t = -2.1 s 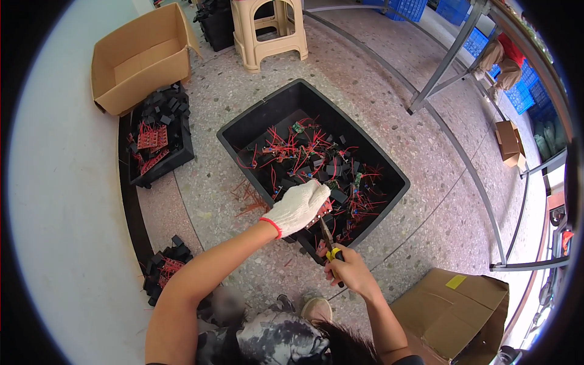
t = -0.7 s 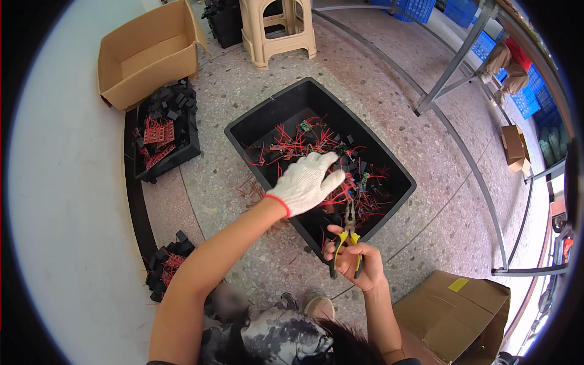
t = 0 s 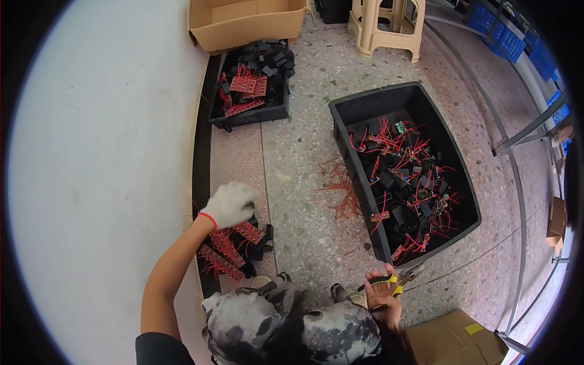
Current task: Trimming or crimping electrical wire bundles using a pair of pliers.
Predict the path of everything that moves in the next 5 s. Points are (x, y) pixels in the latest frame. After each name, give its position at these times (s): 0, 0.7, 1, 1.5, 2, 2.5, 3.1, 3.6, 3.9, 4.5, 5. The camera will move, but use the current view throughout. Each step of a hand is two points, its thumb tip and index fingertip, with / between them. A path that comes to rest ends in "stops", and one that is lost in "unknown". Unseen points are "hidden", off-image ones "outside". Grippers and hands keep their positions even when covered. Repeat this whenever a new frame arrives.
yellow-handled pliers: (394, 284) (362, 254) (401, 242) (413, 244) (414, 249) (417, 246) (414, 244) (412, 247) (411, 248) (411, 253) (404, 253)
red circuit board strip with wires: (246, 231) (316, 204) (413, 212) (424, 214) (427, 215) (426, 216) (423, 213) (421, 221) (418, 221) (425, 221) (426, 221)
left hand: (249, 212)/(257, 198) (331, 191)/(328, 168) (407, 181)/(400, 187) (427, 188)/(411, 191) (427, 193)/(412, 195) (429, 193)/(412, 199) (425, 185)/(408, 188) (428, 194)/(415, 191) (410, 198)/(399, 197) (417, 196)/(404, 199) (420, 196)/(405, 201)
right hand: (377, 299)/(384, 264) (355, 259)/(350, 248) (394, 245)/(384, 243) (409, 247)/(395, 248) (409, 255)/(397, 249) (414, 250)/(398, 254) (411, 248)/(393, 248) (404, 251)/(395, 252) (405, 249)/(399, 255) (409, 256)/(393, 259) (400, 255)/(388, 254)

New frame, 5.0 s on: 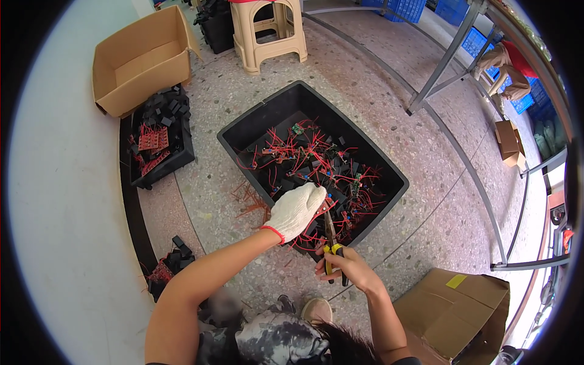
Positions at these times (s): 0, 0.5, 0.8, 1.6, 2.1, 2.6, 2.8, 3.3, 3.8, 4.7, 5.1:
yellow-handled pliers: (332, 246) (331, 245) (332, 247) (326, 262) (333, 249) (329, 250) (332, 251) (327, 252) (339, 226) (329, 258) (315, 278)
red circuit board strip with wires: (317, 214) (316, 204) (319, 207) (312, 217) (321, 210) (321, 205) (322, 207) (322, 204) (323, 168) hidden hidden
left hand: (321, 189)/(312, 198) (315, 182)/(313, 194) (325, 184)/(316, 195) (311, 194)/(298, 207) (324, 177)/(312, 187) (320, 176)/(310, 186) (319, 177)/(314, 182) (319, 174)/(314, 181) (321, 162)/(315, 163) (255, 178)/(238, 160) (170, 263)/(165, 262)
right hand: (327, 250)/(318, 253) (334, 250)/(319, 257) (325, 255)/(321, 255) (321, 266)/(313, 273) (328, 254)/(321, 254) (324, 255)/(317, 256) (327, 258)/(320, 261) (321, 258)/(313, 260) (341, 231)/(326, 227) (324, 277)/(311, 254) (305, 292)/(303, 282)

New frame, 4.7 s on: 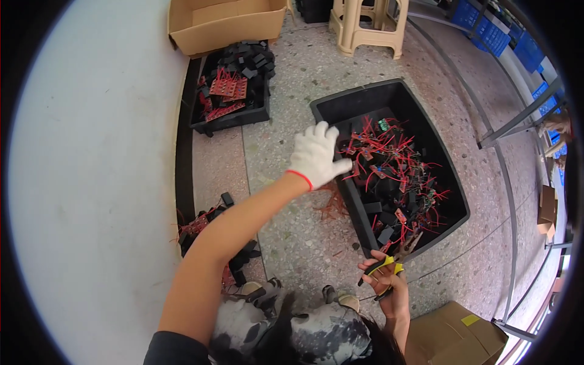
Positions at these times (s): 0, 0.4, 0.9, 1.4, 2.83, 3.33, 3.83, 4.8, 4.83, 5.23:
yellow-handled pliers: (392, 263) (371, 278) (351, 273) (341, 271) (406, 245) (419, 233) (410, 237) (409, 239) (409, 239) (404, 242)
red circuit board strip with wires: (219, 244) (219, 244) (207, 238) (250, 232) (410, 217) (414, 215) (410, 213) stops
left hand: (345, 161)/(331, 136) (213, 218)/(207, 215) (230, 258)/(209, 254) (258, 226)/(243, 222) (396, 186)/(385, 186) (414, 185)/(402, 186) (414, 183)/(398, 184) (419, 184)/(402, 184) (419, 185)/(401, 185) (417, 180)/(399, 182)
right hand: (383, 280)/(375, 253) (358, 290)/(357, 279) (340, 287)/(334, 277) (333, 288)/(324, 274) (396, 252)/(389, 247) (413, 241)/(400, 241) (406, 244)/(394, 245) (408, 248)/(403, 247) (408, 247)/(403, 247) (400, 251)/(392, 251)

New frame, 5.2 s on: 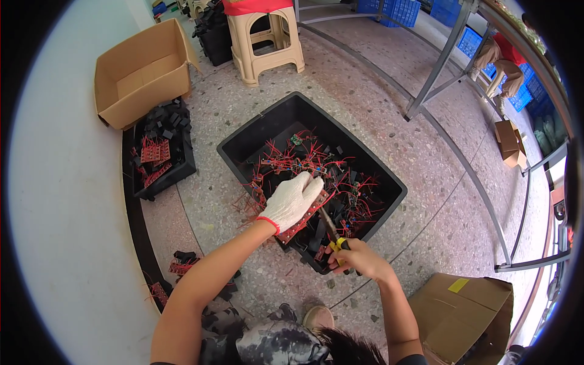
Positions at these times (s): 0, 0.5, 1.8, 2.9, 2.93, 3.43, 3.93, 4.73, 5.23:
yellow-handled pliers: (337, 243) (335, 244) (329, 249) (331, 249) (330, 249) (327, 251) (326, 253) (323, 256) (320, 260)
red circuit board strip with wires: (303, 218) (305, 220) (308, 204) (310, 206) (309, 206) (311, 208) (311, 207) (314, 205) (314, 202)
left hand: (319, 183)/(306, 190) (322, 186)/(311, 192) (304, 181)/(297, 187) (308, 182)/(301, 190) (307, 182)/(301, 191) (307, 181)/(303, 190) (308, 181)/(303, 187) (308, 181)/(303, 187) (305, 178)/(302, 187)
right hand: (334, 253)/(329, 254) (332, 254)/(325, 259) (324, 256)/(317, 259) (326, 258)/(326, 261) (326, 258)/(327, 262) (322, 258)/(314, 258) (323, 260)/(315, 264) (321, 262)/(317, 266) (317, 265)/(313, 267)

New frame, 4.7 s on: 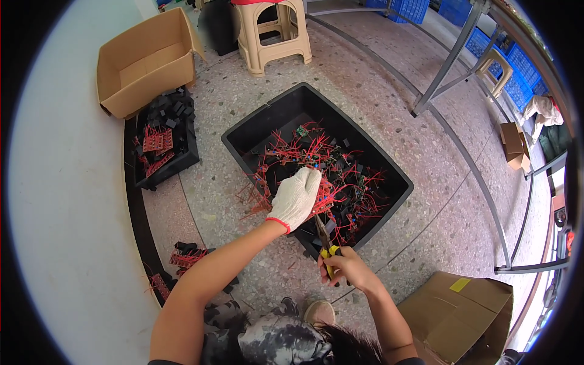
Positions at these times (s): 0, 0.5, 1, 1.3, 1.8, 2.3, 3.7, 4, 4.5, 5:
yellow-handled pliers: (328, 250) (326, 254) (319, 254) (321, 243) (353, 175) (321, 277) (331, 252) (339, 226) (332, 247) (338, 232)
red circuit board strip with wires: (321, 198) (321, 195) (320, 189) (322, 118) hidden hidden hidden hidden hidden hidden
red circuit board strip with wires: (187, 260) (187, 260) (187, 260) (187, 260) (187, 260) (199, 266) (277, 193) (289, 194) (291, 193) (297, 207)
left hand: (316, 173)/(311, 179) (313, 170)/(309, 179) (310, 160)/(312, 173) (321, 123)/(312, 126) (208, 168)/(219, 172) (200, 272)/(200, 256) (272, 197)/(256, 161) (282, 191)/(286, 170) (292, 166)/(300, 175) (310, 178)/(313, 193)
right hand: (326, 256)/(322, 260) (322, 260)/(318, 261) (317, 262)/(307, 268) (323, 248)/(310, 253) (350, 170)/(340, 162) (320, 303)/(305, 282) (328, 284)/(304, 244) (332, 240)/(329, 211) (324, 269)/(311, 247) (333, 245)/(327, 229)

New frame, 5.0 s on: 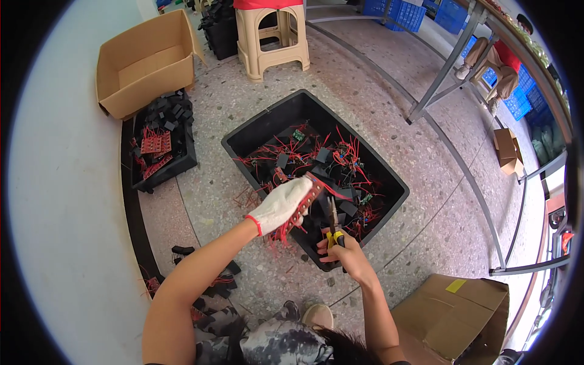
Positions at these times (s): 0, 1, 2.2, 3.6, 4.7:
yellow-handled pliers: (335, 235) (332, 241) (332, 247) (333, 247) (336, 244)
red circuit board strip with wires: (297, 210) (298, 222) (300, 225) (306, 220) (326, 205)
left hand: (307, 182)/(310, 196) (319, 194)/(318, 207) (322, 192)/(316, 212) (324, 184)/(314, 200) (321, 190)/(309, 201)
right hand: (330, 248)/(323, 232) (332, 254)/(318, 243) (332, 261)/(317, 251) (333, 259)/(329, 254) (335, 259)/(321, 251)

